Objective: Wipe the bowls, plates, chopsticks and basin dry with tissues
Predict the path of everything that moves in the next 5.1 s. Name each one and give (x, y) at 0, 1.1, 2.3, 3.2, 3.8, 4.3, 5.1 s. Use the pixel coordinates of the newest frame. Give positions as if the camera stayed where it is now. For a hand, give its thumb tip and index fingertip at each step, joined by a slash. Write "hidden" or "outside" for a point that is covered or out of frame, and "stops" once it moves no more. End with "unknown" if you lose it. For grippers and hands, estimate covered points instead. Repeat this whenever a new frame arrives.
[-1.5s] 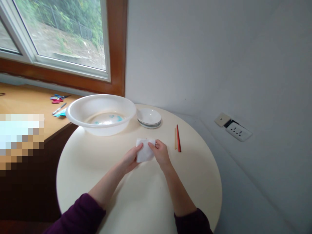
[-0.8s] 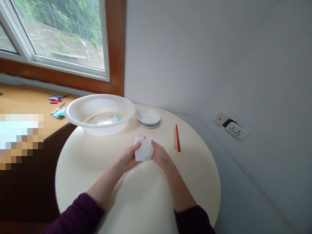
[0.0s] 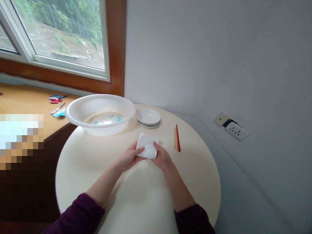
folded white tissue: (147, 146) hidden (196, 170) stops
left hand: (146, 147)/(148, 137) (145, 147)/(144, 139) (131, 147)/(122, 154) unknown
right hand: (152, 141)/(146, 140) (190, 170)/(190, 158) (175, 173)/(175, 180) (152, 167)/(153, 154) (152, 166)/(153, 154) (163, 148)/(162, 143) (177, 136)/(178, 137)

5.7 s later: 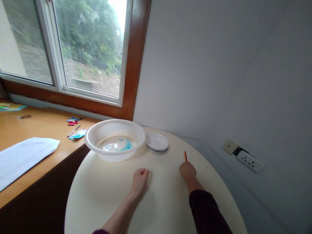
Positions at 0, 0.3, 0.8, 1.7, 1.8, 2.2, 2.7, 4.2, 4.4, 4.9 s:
bunch of red and wooden chopsticks: (186, 161) (186, 162) (185, 161) (189, 163) (181, 163) (147, 183) (146, 186) (141, 183) stops
stacked small white plates: (157, 142) (157, 142) (157, 142) (157, 142) (157, 142) (157, 142) (157, 142) (161, 169) (162, 174) (162, 174)
pale blue patterned plate: (157, 151) (157, 151) (157, 151) (157, 151) (157, 151) (157, 151) (157, 151) (163, 187) (163, 194) (162, 194)
left hand: (148, 171)/(143, 176) (147, 171)/(142, 176) (147, 171)/(142, 176) (151, 168)/(145, 177) (154, 168)/(151, 177) (153, 167)/(156, 175) (153, 169)/(155, 177) (152, 167)/(149, 170) (152, 172)/(149, 171) (151, 173)/(147, 173)
right hand: (185, 165)/(187, 165) (186, 165)/(187, 165) (187, 165)/(188, 165) (187, 162)/(186, 163) (181, 164)/(178, 164) (146, 181)/(142, 179) (166, 157)/(164, 156) (168, 184)/(170, 181) (169, 189)/(171, 187) (181, 179)/(177, 184)

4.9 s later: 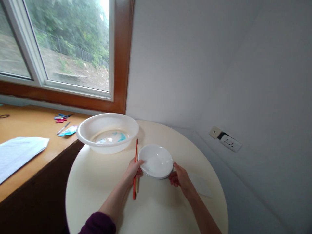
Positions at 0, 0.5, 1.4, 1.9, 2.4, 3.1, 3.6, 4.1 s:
stacked small white plates: (156, 161) (161, 158) (110, 128) (108, 134) stops
pale blue patterned plate: (156, 177) (152, 171) (148, 168) hidden hidden (156, 164) (154, 113) (131, 116)
left hand: (145, 160)/(142, 161) (140, 153)/(143, 160) (145, 166)/(144, 162) unknown
right hand: (173, 163)/(169, 167) (170, 165)/(169, 166) (120, 130)/(119, 131) (114, 133)/(114, 133) (128, 127)/(129, 127) (169, 165)/(167, 168) (168, 114)/(165, 117) (140, 111)/(139, 112)

